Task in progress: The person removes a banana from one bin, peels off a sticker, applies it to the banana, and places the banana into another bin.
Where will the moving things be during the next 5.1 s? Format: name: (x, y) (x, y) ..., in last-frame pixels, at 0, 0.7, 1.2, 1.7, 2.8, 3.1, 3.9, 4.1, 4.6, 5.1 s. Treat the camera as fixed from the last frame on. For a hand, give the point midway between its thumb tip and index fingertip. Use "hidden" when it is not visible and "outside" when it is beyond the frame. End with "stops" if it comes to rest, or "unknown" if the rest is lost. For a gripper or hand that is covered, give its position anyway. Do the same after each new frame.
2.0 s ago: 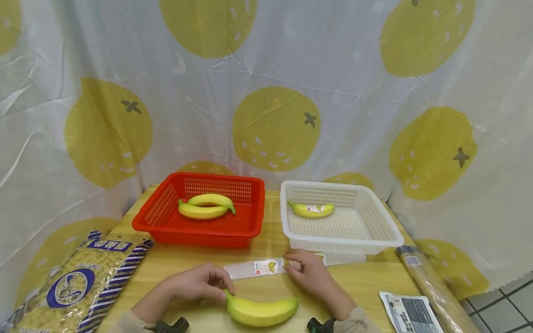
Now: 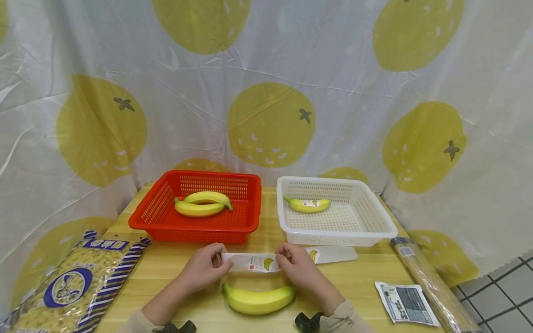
white sticker backing strip: (283, 261) (278, 261) (271, 261) (270, 262) stops
banana label sticker: (261, 264) (256, 262) (253, 268) (255, 269) (254, 276) (254, 275) (255, 274) (254, 273) (252, 269) (253, 267)
left hand: (222, 265) (235, 260) (246, 271) (246, 279) (245, 277) stops
right hand: (269, 259) (262, 260) (249, 271) stops

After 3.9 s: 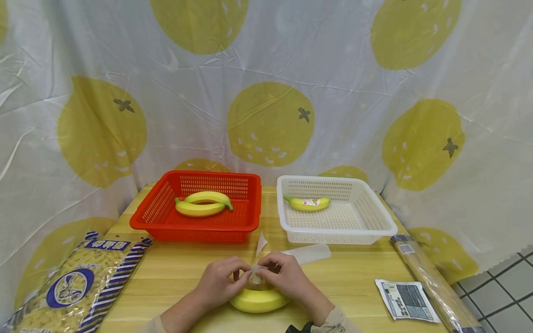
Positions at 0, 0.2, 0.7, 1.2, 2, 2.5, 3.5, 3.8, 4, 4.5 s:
banana label sticker: (256, 273) (255, 272) (253, 268) (253, 266) (254, 264) (254, 263) stops
left hand: (244, 276) (244, 276) (244, 275) (243, 274) (243, 272) (243, 272) (241, 271) (240, 270) (240, 269) (235, 264)
right hand: (250, 273) (249, 275) (250, 274) (251, 273) (251, 269) (254, 267) (259, 264) stops

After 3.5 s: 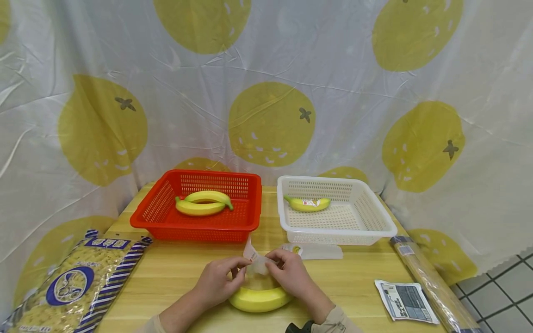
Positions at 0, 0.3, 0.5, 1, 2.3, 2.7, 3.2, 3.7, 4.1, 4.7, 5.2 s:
yellow banana: (260, 301) (260, 301) (260, 301) (260, 301) (260, 301) (262, 300) (259, 284) (257, 286) (256, 287) (256, 282) (255, 281)
white sticker backing strip: (272, 258) (272, 257) (272, 257) (272, 257) (298, 254) stops
banana label sticker: (253, 259) (253, 259) (253, 259) (251, 259) (259, 267) (261, 268) (263, 269) (258, 283) (257, 282) (255, 277) (255, 275)
left hand: (241, 270) (240, 269) (240, 268) (235, 263) (238, 269) (250, 277) (248, 272) (243, 281) stops
right hand: (259, 263) (260, 263) (260, 263) (261, 263) (263, 254) (262, 263) (265, 265) (259, 278) (257, 280) (255, 275) (256, 272)

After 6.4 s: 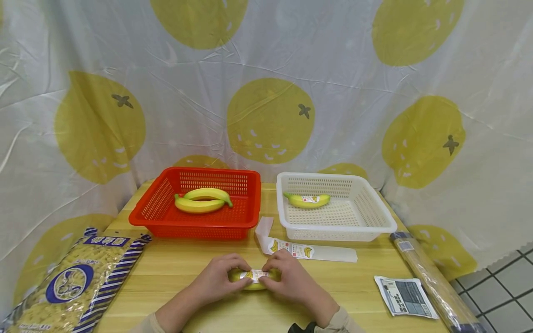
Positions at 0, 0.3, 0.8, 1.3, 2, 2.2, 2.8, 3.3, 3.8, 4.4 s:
yellow banana: (255, 279) (255, 279) (255, 280) (273, 286) (299, 290) (301, 289) (328, 251) (312, 201) (306, 210) (305, 216)
banana label sticker: (254, 276) (254, 276) (256, 276) (278, 283) (303, 287) (306, 287) (336, 249) (314, 197) (307, 205) (307, 213)
left hand: (246, 279) (247, 280) (245, 277) (246, 260) (281, 226) stops
right hand: (256, 279) (251, 280) (256, 279) (280, 284) (309, 292) (311, 292) (341, 255) (320, 202) (310, 208) (311, 220)

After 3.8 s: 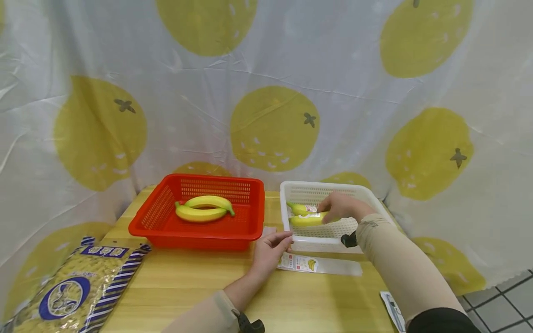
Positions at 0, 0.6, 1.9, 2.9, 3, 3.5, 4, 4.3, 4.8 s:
left hand: (287, 238) (288, 237) (288, 238) (195, 203) (190, 208) (186, 217) (189, 224) (189, 224) (192, 214)
right hand: (315, 218) (315, 231) (316, 218) (249, 238) stops

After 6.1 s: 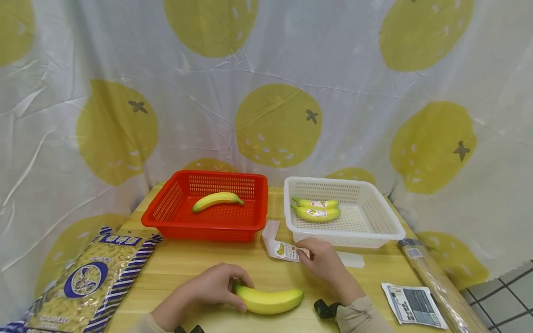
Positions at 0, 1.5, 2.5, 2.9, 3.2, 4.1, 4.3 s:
white sticker backing strip: (300, 253) (291, 256) (290, 258) (290, 255) (290, 250) (287, 246) (288, 246)
left hand: (242, 300) (267, 261) (264, 265) (262, 268) stops
right hand: (290, 250) (273, 257) (270, 269) (269, 274) (268, 273) (268, 271) (268, 269)

